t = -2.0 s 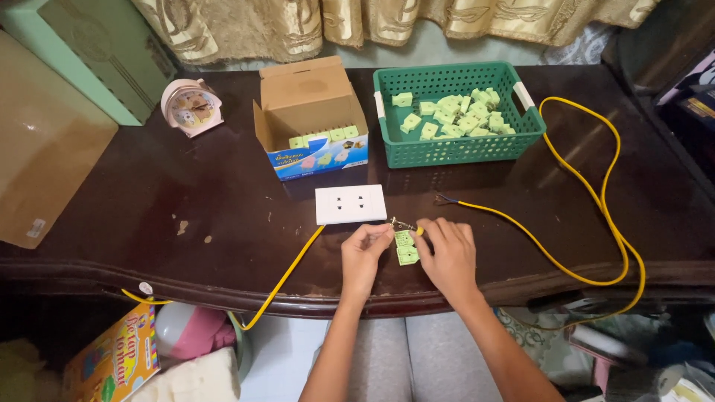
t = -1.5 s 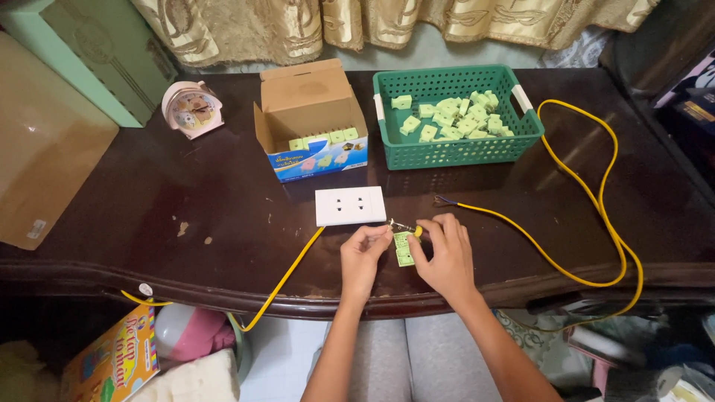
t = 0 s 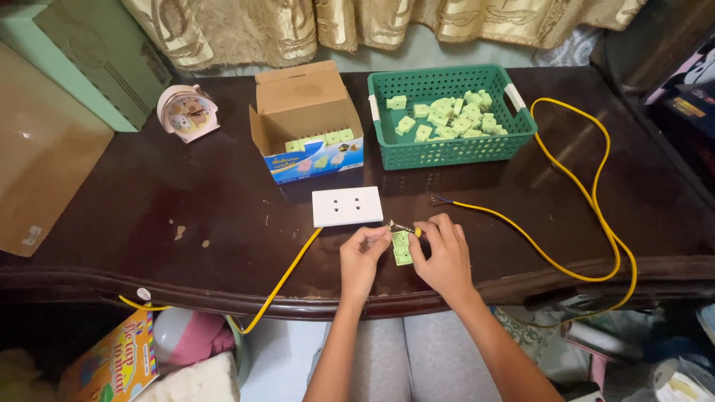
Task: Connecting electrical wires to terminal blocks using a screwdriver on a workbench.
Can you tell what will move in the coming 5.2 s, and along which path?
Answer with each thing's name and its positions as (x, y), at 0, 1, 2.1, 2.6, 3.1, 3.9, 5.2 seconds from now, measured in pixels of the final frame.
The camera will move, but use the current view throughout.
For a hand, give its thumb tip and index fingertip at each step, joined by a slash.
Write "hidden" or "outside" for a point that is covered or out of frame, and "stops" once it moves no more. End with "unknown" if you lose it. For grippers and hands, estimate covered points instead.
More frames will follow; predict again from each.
yellow and dark red screwdriver: (418, 232) (417, 220) (415, 217) (418, 219) (423, 214) stops

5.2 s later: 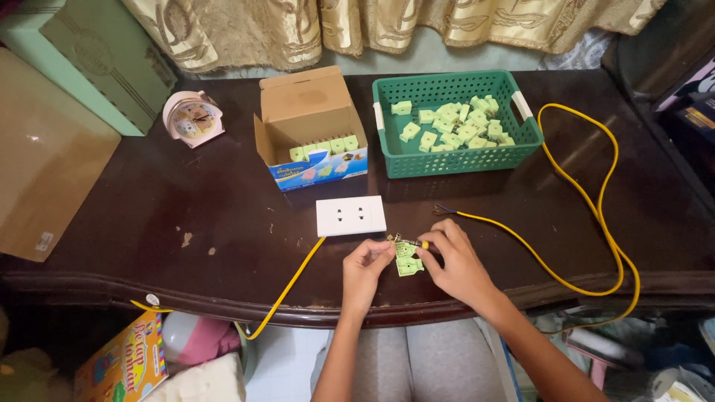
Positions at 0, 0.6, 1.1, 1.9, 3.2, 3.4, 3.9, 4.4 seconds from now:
yellow and dark red screwdriver: (425, 245) (483, 199) (494, 202) stops
yellow cable with stripped wire ends: (599, 213) (599, 213) (599, 213) (587, 205) stops
small brass plug prong: (397, 239) (395, 238) (391, 240) (395, 238) (392, 246) (391, 249) (389, 261) (389, 263)
small brass plug prong: (389, 237) hidden hidden hidden (385, 236) (384, 240) (389, 252) (389, 253)
left hand: (397, 251)/(394, 242) (395, 249)/(390, 237) (387, 247)/(387, 242) (391, 246)/(385, 230) (376, 245)/(372, 248) (379, 249)/(375, 251) (379, 253)/(383, 247) (379, 252)/(383, 250)
right hand: (420, 251)/(421, 242) (477, 203)/(479, 192) (474, 218)/(479, 208) (433, 241)/(431, 239) (436, 246)/(434, 242) (435, 247)/(432, 244) (429, 256)/(425, 255) (430, 258)/(427, 259)

